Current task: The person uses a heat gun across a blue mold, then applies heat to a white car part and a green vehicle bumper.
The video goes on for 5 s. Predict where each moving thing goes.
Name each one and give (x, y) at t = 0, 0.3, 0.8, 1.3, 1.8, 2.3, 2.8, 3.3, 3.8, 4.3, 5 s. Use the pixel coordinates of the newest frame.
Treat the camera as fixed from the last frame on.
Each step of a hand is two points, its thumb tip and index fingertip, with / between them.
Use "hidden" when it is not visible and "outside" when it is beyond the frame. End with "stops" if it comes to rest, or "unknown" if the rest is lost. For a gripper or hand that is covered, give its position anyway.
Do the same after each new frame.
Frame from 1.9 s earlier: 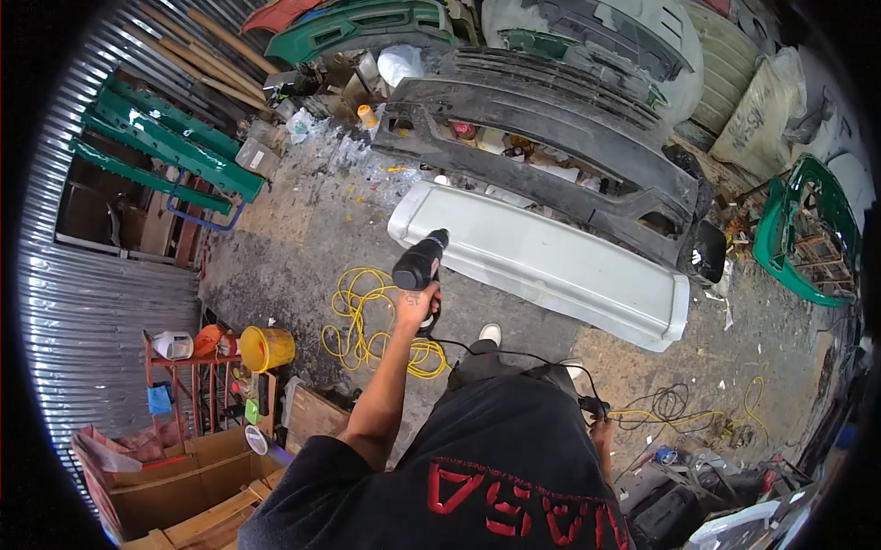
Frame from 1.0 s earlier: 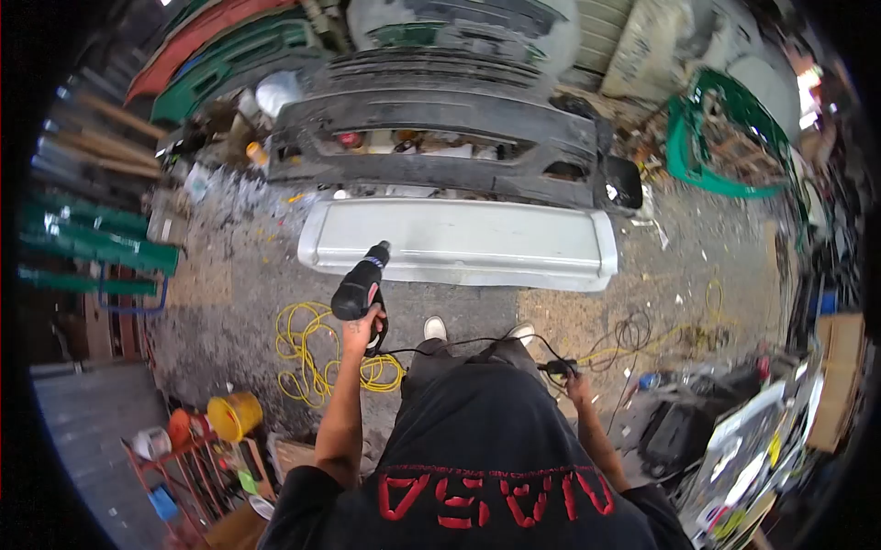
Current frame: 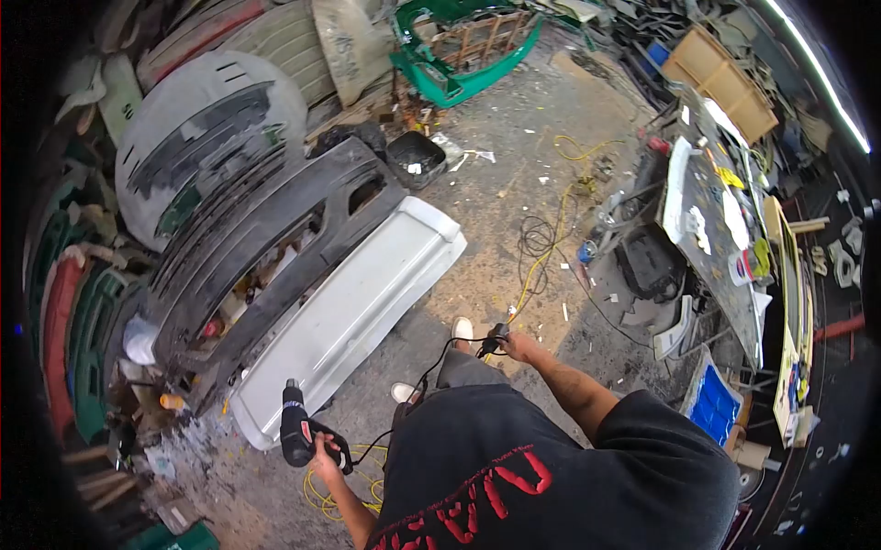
black heat gun: (296, 429) (297, 410) (350, 353) (389, 285) (426, 281) (412, 327) (341, 430) (350, 441) (309, 486) (306, 467) (403, 328)
extension cord with black socket: (496, 337) (510, 345) (524, 384) (542, 387) (537, 386) (537, 396) (535, 371) (514, 381) (510, 395) (516, 398) (541, 351)
left hand: (319, 433)/(327, 437) (319, 419)/(322, 423) (372, 369)/(371, 370) (410, 306)/(411, 312) (443, 305)/(441, 310) (430, 346)/(430, 356) (367, 420)/(371, 420) (373, 445)/(378, 448) (328, 481)/(332, 481) (325, 466)/(331, 466) (426, 342)/(424, 347)
right hand: (500, 341)/(504, 346) (509, 358)/(517, 362) (525, 383)/(525, 386) (545, 380)/(549, 390) (544, 383)/(544, 391) (542, 389)/(541, 400) (536, 364)/(537, 375) (515, 375)/(524, 383) (517, 393)/(524, 399) (522, 397)/(524, 405) (544, 346)/(545, 357)

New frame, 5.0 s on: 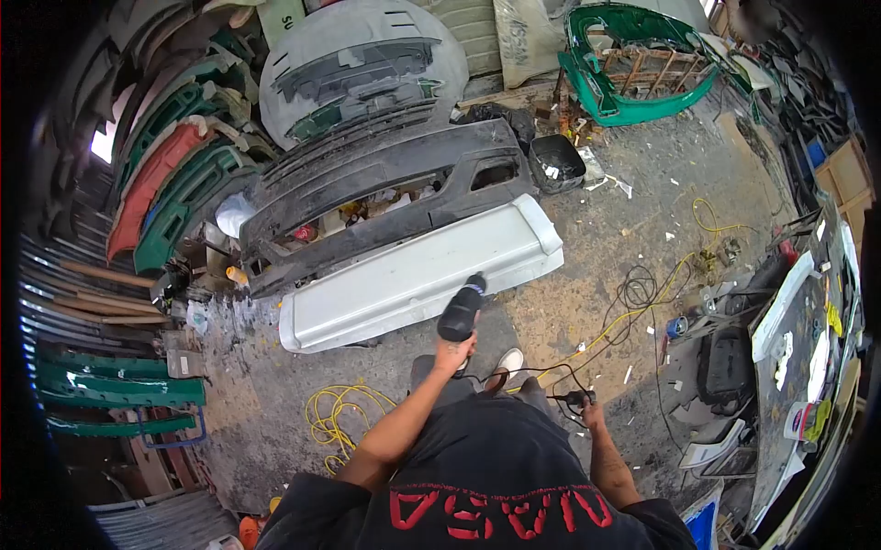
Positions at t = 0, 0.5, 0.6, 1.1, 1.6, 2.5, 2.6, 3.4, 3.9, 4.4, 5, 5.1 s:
black heat gun: (461, 311) (440, 272) (404, 273) (293, 299) (431, 215) (363, 212) (330, 230) (343, 219) (485, 156) (384, 182) (264, 240) (277, 233)
extension cord with black socket: (578, 399) (578, 391) (573, 382) (546, 350) (587, 380) (536, 375) (524, 366) (546, 352) (608, 354) (598, 324) (511, 308) (519, 310)
left hand: (474, 334)/(471, 338) (455, 294)/(452, 300) (419, 295)/(416, 304) (303, 319)/(299, 329) (433, 244)/(422, 246) (362, 240)/(358, 241) (328, 256)/(323, 258) (336, 241)/(338, 242) (481, 179)/(475, 179) (383, 204)/(377, 199) (260, 262)/(254, 262) (270, 254)/(266, 252)
right hand: (583, 396)/(579, 406) (586, 387)/(581, 399) (580, 379)/(580, 386) (548, 355)/(547, 362) (593, 383)/(586, 391) (543, 384)/(542, 389) (528, 376)/(531, 379) (558, 368)/(554, 375) (624, 360)/(612, 370) (613, 333)/(604, 342) (531, 316)/(535, 320) (541, 318)/(541, 326)

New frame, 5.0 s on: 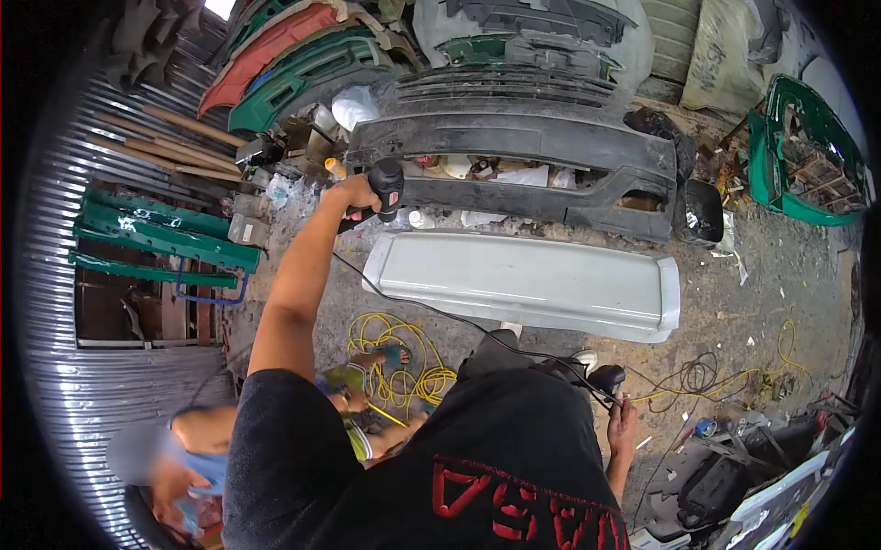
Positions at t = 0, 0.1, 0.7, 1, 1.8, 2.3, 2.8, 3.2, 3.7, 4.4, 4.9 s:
black heat gun: (387, 186) (404, 181) (635, 190) (613, 194) (413, 194) (600, 211) (685, 236) (519, 218) (449, 231) (665, 274) (686, 305)
extension cord with black socket: (607, 378) (611, 382) (644, 424) (647, 428) (605, 387) (630, 430) (647, 448) (642, 437) (624, 419) (675, 476) (707, 471)
left hand: (373, 210)/(366, 205) (389, 203)/(384, 196) (619, 212)/(610, 209) (596, 213)/(587, 206) (398, 215)/(390, 207) (580, 225)/(571, 216) (667, 254)/(661, 243) (500, 237)/(496, 226) (430, 250)/(428, 244) (655, 300)/(646, 290) (678, 327)/(663, 327)
right hand: (619, 399)/(619, 399) (624, 405)/(620, 406) (659, 456)/(637, 450) (662, 461)/(642, 455) (616, 417)/(615, 415) (627, 452)/(616, 450) (652, 471)/(637, 470) (653, 458)/(633, 461) (627, 445)/(615, 452) (680, 498)/(662, 497) (713, 490)/(697, 490)

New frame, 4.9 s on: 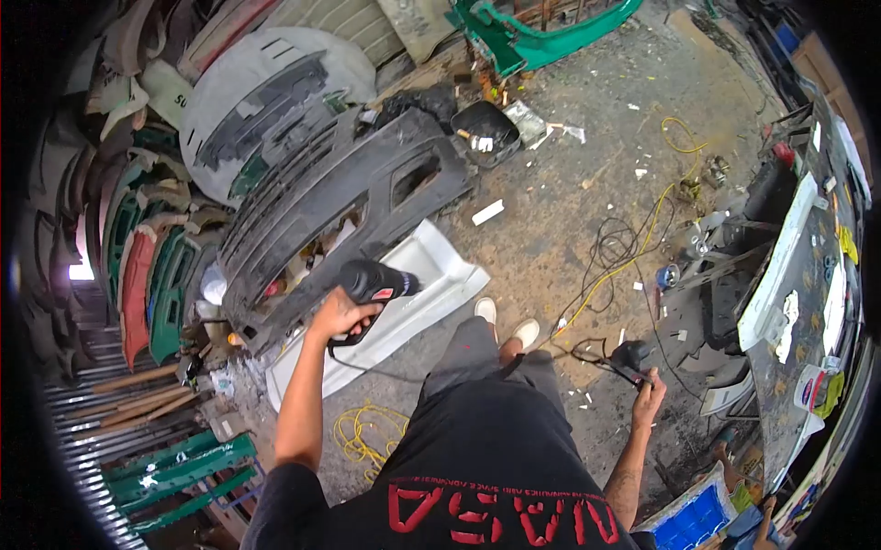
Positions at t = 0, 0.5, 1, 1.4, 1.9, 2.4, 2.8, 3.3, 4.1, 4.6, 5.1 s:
black heat gun: (374, 283) (430, 213) (455, 105) (526, 43) outside outside outside outside (553, 18) outside outside
extension cord with black socket: (630, 355) (664, 302) (689, 206) (708, 146) (711, 87) (697, 70) (687, 43) (675, 22) (664, 17) (673, 15) (664, 2)
left hand: (381, 306)/(368, 317) (438, 236)/(431, 237) (471, 122)/(465, 129) (532, 52)/(527, 54) (520, 6)/(509, 11) outside (523, 4)/(515, 8) outside (563, 18)/(561, 23) outside outside
right hand: (654, 369)/(641, 378) (688, 306)/(675, 325) (721, 212)/(709, 230) (726, 147)/(721, 165) (725, 88)/(723, 103) (707, 68)/(706, 80) (696, 39)/(697, 51) (680, 21)/(683, 28) (670, 16)/(673, 20) (679, 11)/(682, 16) outside/(670, 2)

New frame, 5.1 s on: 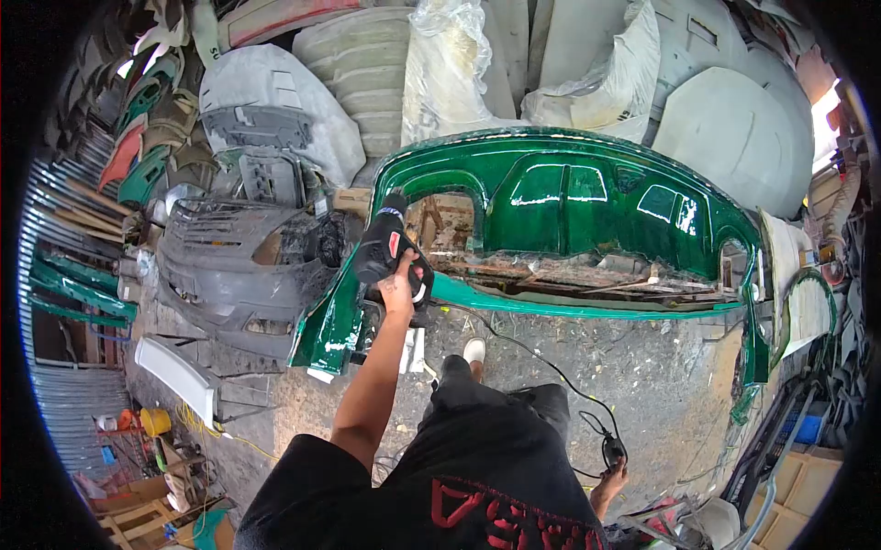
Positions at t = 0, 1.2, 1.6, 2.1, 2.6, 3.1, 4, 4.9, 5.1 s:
black heat gun: (383, 245) (384, 255) (398, 251) (467, 240) (504, 224) (583, 214) (695, 232) (726, 224) (737, 253)
extension cord with black socket: (613, 452) (621, 431) (623, 432) (619, 444) (624, 452) (643, 451) (652, 469) (690, 454) (691, 449)
left hand: (412, 253)/(408, 252) (414, 255)/(409, 255) (430, 253)/(427, 253) (480, 264)/(473, 254) (516, 249)/(515, 232) (592, 242)/(581, 236) (694, 259)/(686, 251) (727, 246)/(719, 242) (737, 271)/(730, 265)
right hand: (625, 457)/(618, 458) (635, 435)/(628, 438) (637, 436)/(628, 445) (630, 448)/(623, 454) (634, 460)/(627, 461) (648, 459)/(641, 460) (654, 474)/(648, 477) (692, 459)/(686, 463) (695, 457)/(688, 458)

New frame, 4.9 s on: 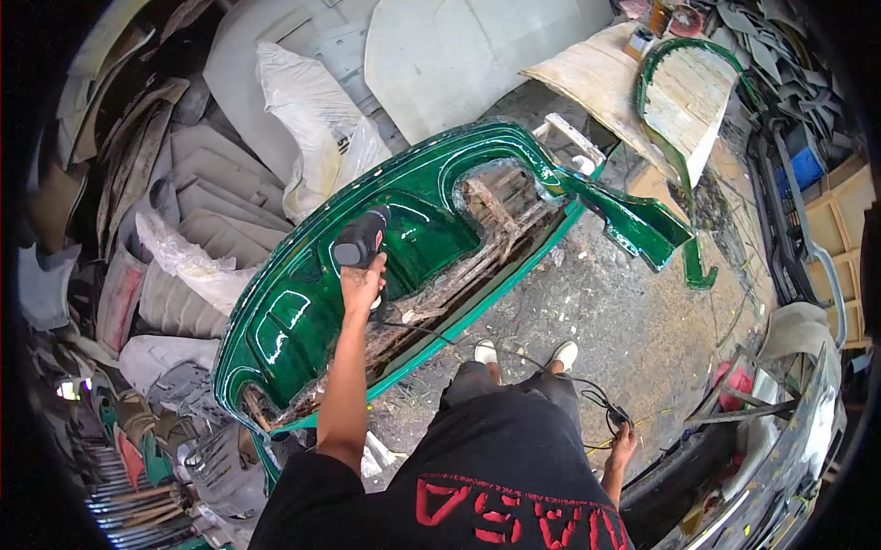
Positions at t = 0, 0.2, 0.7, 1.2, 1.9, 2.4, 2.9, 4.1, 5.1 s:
black heat gun: (362, 238) (405, 245) (444, 175) (546, 176) (602, 207) (653, 243) (681, 269) (659, 266) (660, 223)
extension cord with black socket: (619, 418) (623, 407) (640, 406) (646, 405) (646, 409) (642, 423) (634, 430) stops
left hand: (385, 256)/(379, 258) (420, 267)/(416, 262) (465, 195)/(459, 197) (560, 200)/(552, 202) (612, 229)/(605, 230) (660, 265)/(652, 271) (687, 294)/(679, 292) (666, 290)/(656, 287) (659, 247)/(649, 245)
right hand: (627, 422)/(621, 430) (634, 413)/(626, 418) (646, 411)/(640, 419) (650, 407)/(643, 414) (652, 408)/(644, 416) (649, 422)/(638, 428) (642, 432)/(631, 438) (634, 427)/(626, 437) (635, 423)/(628, 432)

